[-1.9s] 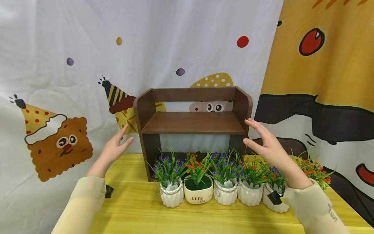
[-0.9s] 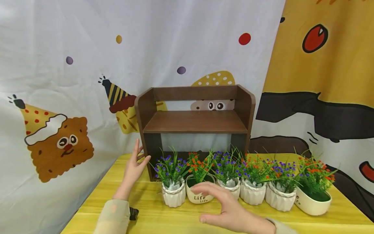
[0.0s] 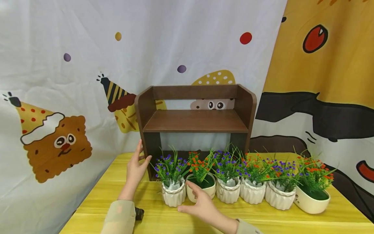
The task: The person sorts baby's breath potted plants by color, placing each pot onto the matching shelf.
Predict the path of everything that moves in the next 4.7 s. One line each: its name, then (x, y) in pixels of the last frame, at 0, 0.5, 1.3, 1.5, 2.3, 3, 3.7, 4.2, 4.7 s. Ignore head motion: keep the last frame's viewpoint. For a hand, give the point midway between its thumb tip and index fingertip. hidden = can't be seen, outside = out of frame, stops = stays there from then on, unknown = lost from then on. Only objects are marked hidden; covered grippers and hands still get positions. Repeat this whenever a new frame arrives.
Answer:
purple baby's breath in white ribbed pot: (173, 186) (173, 186) (166, 187) (166, 188) (166, 188) (165, 188) (165, 184) (162, 180) (163, 170)
left hand: (146, 149) (146, 149) (146, 150) (146, 150) (146, 150) (146, 151) (145, 151) (141, 155) (143, 152)
right hand: (183, 193) (180, 191) (174, 191) (174, 192) (172, 185) (165, 186) (164, 182) (159, 179) (161, 169)

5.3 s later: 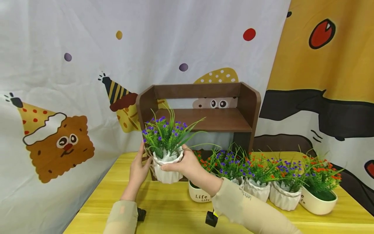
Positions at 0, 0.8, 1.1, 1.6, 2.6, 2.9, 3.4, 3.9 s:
purple baby's breath in white ribbed pot: (168, 157) (175, 126) (176, 114) (176, 101) (171, 95) (167, 97) (165, 103) (162, 106)
right hand: (169, 153) (175, 123) (178, 110) (175, 98) (169, 94) (166, 96) (165, 100) (162, 103)

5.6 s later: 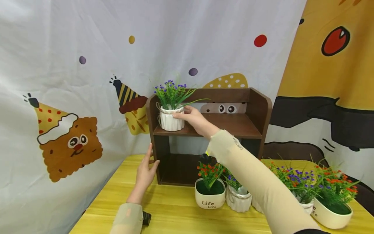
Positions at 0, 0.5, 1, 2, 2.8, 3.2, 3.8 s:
orange baby's breath in cream Life pot: (210, 187) (210, 187) (210, 187) (210, 187) (202, 186) stops
right hand: (181, 109) (206, 135) (221, 211) (226, 205) (217, 204) (214, 191) (207, 187)

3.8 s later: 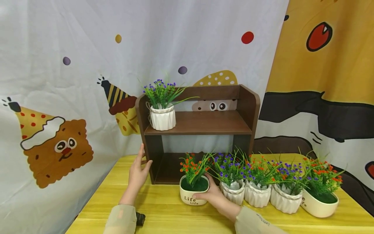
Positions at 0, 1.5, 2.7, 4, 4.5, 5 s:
orange baby's breath in cream Life pot: (194, 183) (187, 182) (181, 177) (175, 170) (172, 166) (171, 165)
right hand: (200, 184) (191, 185) (186, 181) (180, 174) (176, 169) (175, 167)

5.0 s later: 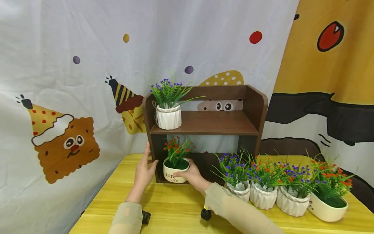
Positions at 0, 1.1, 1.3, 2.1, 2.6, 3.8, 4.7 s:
right hand: (180, 167) (178, 164) (178, 164) (183, 166) (189, 190) (252, 199) (243, 196)

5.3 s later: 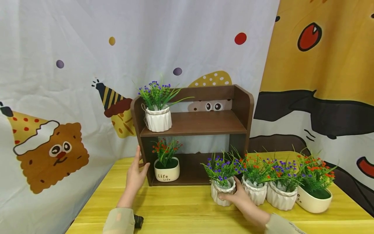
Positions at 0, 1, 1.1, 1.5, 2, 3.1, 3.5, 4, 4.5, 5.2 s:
purple baby's breath in white ribbed pot: (223, 185) (221, 184) (221, 184) (220, 182) (220, 180) (222, 169) (222, 163) (224, 159) (224, 150) (226, 125)
right hand: (229, 186) (226, 184) (225, 183) (225, 182) (225, 179) (228, 168) (228, 162) (229, 157) (226, 148) (225, 125)

